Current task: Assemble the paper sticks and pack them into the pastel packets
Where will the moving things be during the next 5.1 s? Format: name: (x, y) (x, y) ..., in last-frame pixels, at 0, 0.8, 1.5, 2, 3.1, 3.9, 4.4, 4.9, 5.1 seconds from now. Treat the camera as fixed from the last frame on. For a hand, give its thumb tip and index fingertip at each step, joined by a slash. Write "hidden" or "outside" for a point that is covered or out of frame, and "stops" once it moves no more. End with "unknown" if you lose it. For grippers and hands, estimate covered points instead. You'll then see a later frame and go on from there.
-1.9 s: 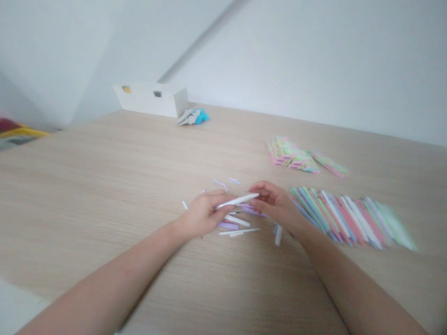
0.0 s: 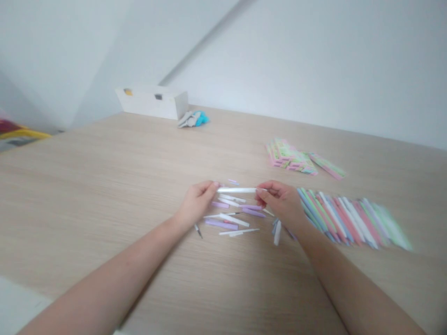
white pen: (238, 190) (265, 183) (291, 196) (292, 197) hidden hidden hidden hidden hidden
left hand: (220, 183)/(222, 194) (222, 187)/(222, 180) (218, 191)/(221, 185) (217, 190)/(221, 186) (219, 200)/(227, 196) (218, 197)/(225, 191) (224, 192)/(227, 186) (226, 193)/(229, 191) (228, 194)/(230, 193)
right hand: (256, 190)/(257, 192) (275, 192)/(277, 196) (305, 201)/(303, 197) (289, 228)/(278, 228) (245, 200)/(240, 200) (249, 200)/(245, 200) (242, 202)/(239, 195) (250, 201)/(240, 194) (252, 200)/(242, 194)

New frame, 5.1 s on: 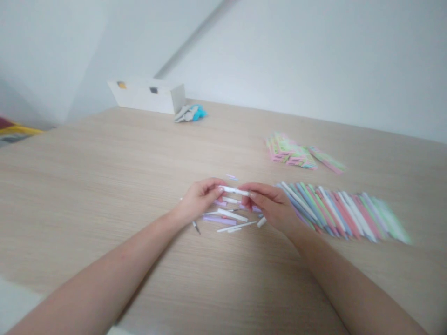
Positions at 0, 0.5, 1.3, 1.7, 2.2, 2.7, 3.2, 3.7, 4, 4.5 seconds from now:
white tapered pen section: (235, 191) (231, 184) (204, 171) (197, 167) (192, 167) (209, 185) (208, 187) (209, 190) (210, 192) (204, 181)
white tapered pen section: (231, 200) (231, 200) (231, 200) (231, 200) (231, 200) (221, 192) (225, 200) stops
thin white pen refill: (218, 211) (218, 211) (218, 211) (216, 212) (220, 204) (234, 194) (248, 181) (237, 190) (242, 183) (246, 180)
purple tapered pen section: (216, 200) (216, 200) (216, 200) (216, 200) (216, 200) (216, 200) (216, 200) (216, 200) (216, 200) (211, 187)
left hand: (226, 190)/(229, 189) (227, 193)/(230, 195) (208, 171)/(210, 174) (201, 167)/(203, 172) (198, 174)/(200, 177) (211, 195)/(207, 195) (207, 195)/(205, 197) (208, 198)/(211, 199) (208, 200)/(211, 201) (202, 190)/(201, 191)
right hand: (251, 195)/(241, 189) (250, 189)/(241, 180) (235, 210)/(230, 210) (233, 210)/(229, 210) (238, 205)/(236, 207) (248, 197)/(245, 197) (262, 184)/(258, 182) (252, 195)/(247, 193) (258, 188)/(253, 187) (262, 185)/(258, 185)

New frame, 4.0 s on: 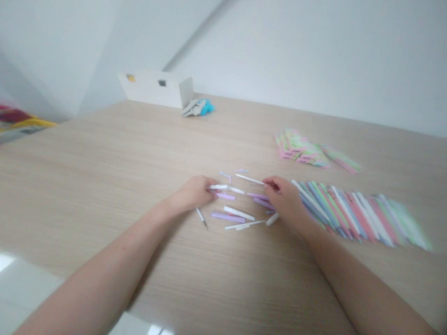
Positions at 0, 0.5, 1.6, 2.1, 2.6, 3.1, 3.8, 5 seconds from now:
white tapered pen section: (219, 187) (212, 176) (227, 197) (227, 195) (224, 187) (214, 177) (216, 174) (243, 194)
thin white pen refill: (251, 180) (256, 176) (254, 182) (256, 171) (242, 205) (246, 186) (242, 191) hidden
thin white pen refill: (244, 225) (244, 225) (248, 232) (262, 235) (253, 232) stops
purple tapered pen section: (225, 196) (220, 183) (224, 184) hidden hidden hidden hidden hidden
purple tapered pen section: (263, 203) (263, 203) (257, 206) (252, 187) stops
purple tapered pen section: (258, 196) (258, 196) (256, 195) (253, 183) stops
left hand: (216, 195)/(219, 196) (211, 185)/(209, 186) (233, 209)/(233, 206) (233, 201)/(235, 202) (231, 192)/(225, 198) (224, 169)/(224, 186) (223, 165)/(221, 177) (237, 191)/(245, 191)
right hand: (268, 186)/(262, 184) (272, 182)/(267, 183) (267, 189)/(267, 199) (265, 180)/(264, 188) (251, 210)/(257, 217) (257, 193)/(262, 203) (257, 196)/(263, 207) (255, 194)/(257, 193)

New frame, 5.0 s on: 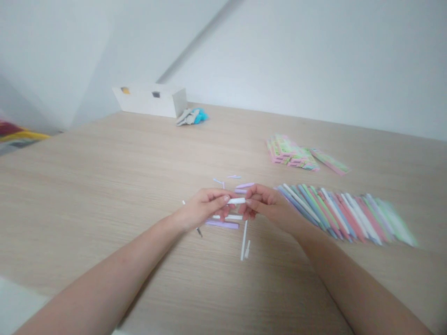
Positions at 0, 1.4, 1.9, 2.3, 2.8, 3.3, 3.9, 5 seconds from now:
white tapered pen section: (235, 200) (236, 207) (238, 206) (236, 201) (210, 181) (206, 183) (202, 179) (203, 180)
white pen barrel: (230, 217) (230, 217) (230, 217) (230, 217) (230, 217) (230, 217) (231, 207) (233, 208)
thin white pen refill: hidden (222, 214) (230, 210) (252, 194) (254, 183) (231, 182) (226, 176) (226, 178)
purple pen barrel: (223, 224) (223, 224) (223, 224) (223, 224) (223, 224) (223, 224) (223, 224) (228, 215)
left hand: (229, 198)/(238, 197) (232, 207)/(244, 202) (232, 209)/(242, 202) (230, 205)/(239, 199) (220, 190)/(221, 184) (222, 186)/(221, 193) (218, 182)/(215, 189) (219, 182)/(217, 188)
right hand: (246, 200)/(248, 199) (246, 199)/(247, 200) (254, 195)/(253, 195) (267, 185)/(266, 184) (273, 181)/(273, 179) (247, 193)/(247, 188) (239, 211)/(234, 207) (240, 211)/(239, 210)

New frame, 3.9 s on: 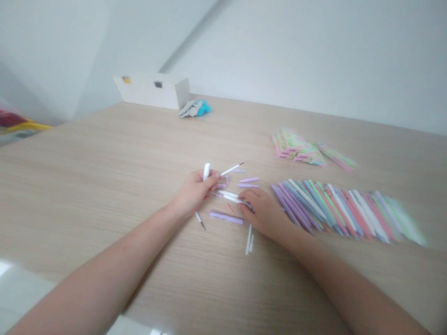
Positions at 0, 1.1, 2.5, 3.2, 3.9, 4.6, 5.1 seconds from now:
thin white pen refill: (230, 169) (230, 171) (232, 173) (232, 173) (231, 172) (229, 171) (221, 164)
purple pen barrel: (226, 218) (232, 209) stops
left hand: (222, 175)/(219, 182) (223, 176)/(221, 181) (224, 178)/(220, 184) (225, 178)/(221, 185) (223, 177)/(220, 184) (222, 175)/(220, 182) (214, 170)/(214, 175)
right hand: (242, 205)/(238, 201) (244, 205)/(242, 204) (254, 204)/(258, 209) (264, 206)/(262, 208) (257, 191)/(249, 191) (257, 196)/(243, 185) (254, 195)/(244, 191)

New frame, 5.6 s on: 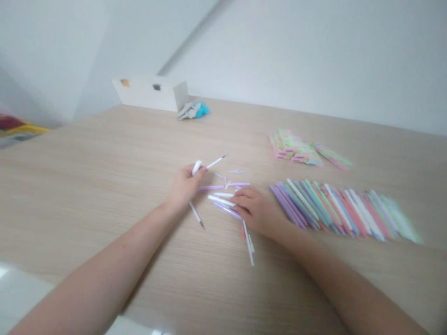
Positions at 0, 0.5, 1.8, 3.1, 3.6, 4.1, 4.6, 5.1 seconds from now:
white tapered pen section: (196, 167) (201, 170) (211, 178) (208, 182) (210, 179) (210, 179) (210, 180) (207, 177)
white pen barrel: (222, 200) (228, 193) (229, 195) (244, 199) (248, 197) (238, 212) (238, 214) (248, 186)
thin white pen refill: (214, 163) (219, 166) (235, 176) (222, 168) (231, 175) (222, 177) (222, 177) (218, 175)
left hand: (206, 168)/(207, 173) (211, 171)/(210, 179) (226, 181)/(224, 188) (220, 177)/(225, 182) (226, 183)/(227, 189) (227, 183)/(225, 188) (228, 184)/(227, 189) (226, 179)/(226, 187)
right hand: (237, 207)/(228, 206) (241, 201)/(237, 200) (239, 205)/(231, 197) (255, 180)/(250, 192) (258, 178)/(252, 190) (233, 209)/(227, 205) (230, 212)/(227, 215) (253, 184)/(252, 185)

